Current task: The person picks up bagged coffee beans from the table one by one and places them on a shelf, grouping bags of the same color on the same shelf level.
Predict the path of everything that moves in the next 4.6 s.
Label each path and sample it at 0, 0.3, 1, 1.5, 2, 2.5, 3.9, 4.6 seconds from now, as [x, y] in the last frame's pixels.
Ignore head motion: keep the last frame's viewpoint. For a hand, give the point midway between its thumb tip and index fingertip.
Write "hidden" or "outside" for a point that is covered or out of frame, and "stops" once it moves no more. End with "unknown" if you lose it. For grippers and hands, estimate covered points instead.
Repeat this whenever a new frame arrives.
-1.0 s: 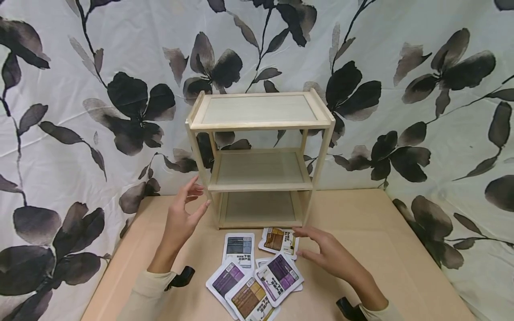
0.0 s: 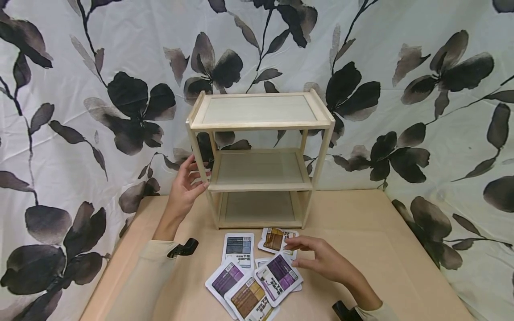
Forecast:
right hand: [294, 253] [292, 254] [285, 258] [277, 262] [279, 270] [282, 275] [287, 252] [291, 255]

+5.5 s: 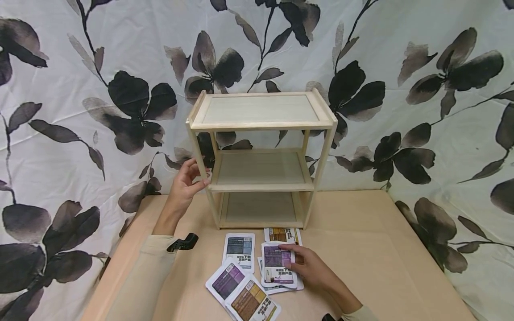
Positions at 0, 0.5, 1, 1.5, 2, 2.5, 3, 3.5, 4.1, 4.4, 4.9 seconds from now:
purple and white coffee bag: [279, 265] [280, 261] [278, 251] [277, 242] [284, 222] [284, 197] [286, 177] [290, 150] [296, 120] [299, 111] [299, 96]
right hand: [288, 257] [292, 251] [292, 242] [294, 233] [301, 212] [305, 189] [309, 168] [315, 140] [323, 111] [326, 101] [322, 88]

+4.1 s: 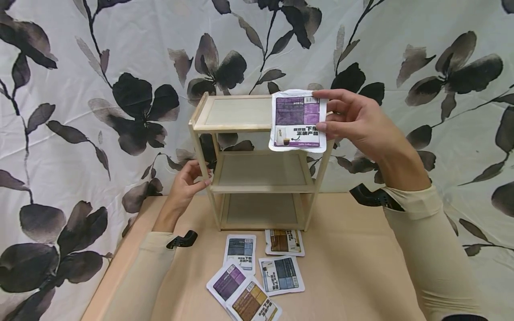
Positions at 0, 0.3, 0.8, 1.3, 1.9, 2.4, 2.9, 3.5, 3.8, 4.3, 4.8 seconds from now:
purple and white coffee bag: [298, 120] [301, 111] [300, 98] [297, 97] [291, 106] stops
right hand: [325, 112] [327, 102] [324, 89] [319, 88] [321, 92] [326, 92] [323, 110] [311, 149] [301, 170] [285, 190] [268, 208]

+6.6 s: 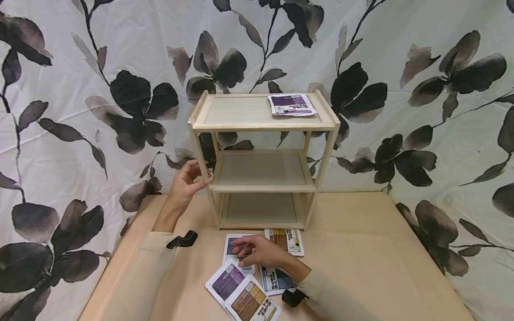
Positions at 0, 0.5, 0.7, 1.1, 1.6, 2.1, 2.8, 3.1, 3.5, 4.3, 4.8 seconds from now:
purple and white coffee bag: [230, 287] [230, 287] [231, 287] [231, 286] [242, 266] [246, 250] [242, 251] [243, 251] [245, 254] [249, 251] [252, 247]
right hand: [241, 255] [235, 266] [233, 270] [237, 274] [247, 254] [255, 238] [254, 243] [253, 246] [254, 245] [259, 241] [265, 236]

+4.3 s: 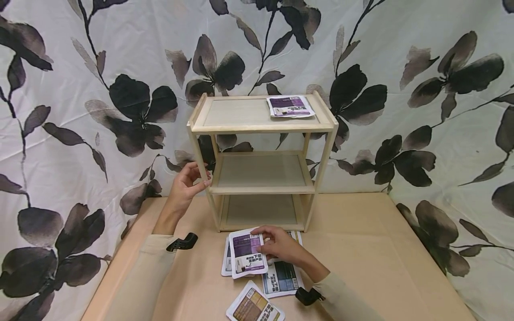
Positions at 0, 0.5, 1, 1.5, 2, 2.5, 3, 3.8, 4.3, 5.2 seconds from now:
purple and white coffee bag: [248, 253] [252, 248] [255, 239] [258, 230] [261, 217] [263, 202] [262, 186] [263, 159] [262, 140] [258, 114]
right hand: [259, 243] [265, 238] [270, 229] [274, 219] [279, 206] [283, 190] [283, 174] [284, 145] [284, 125] [277, 100]

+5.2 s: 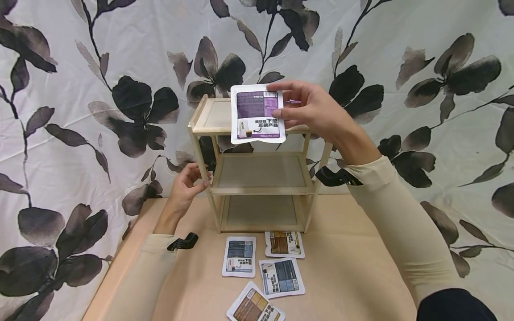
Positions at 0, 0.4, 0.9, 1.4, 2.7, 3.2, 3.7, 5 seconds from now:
purple and white coffee bag: [258, 114] [252, 105] [245, 103] [242, 106] [240, 110] stops
right hand: [277, 101] [271, 94] [264, 92] [263, 95] [265, 114] [262, 139] [261, 163] [264, 217]

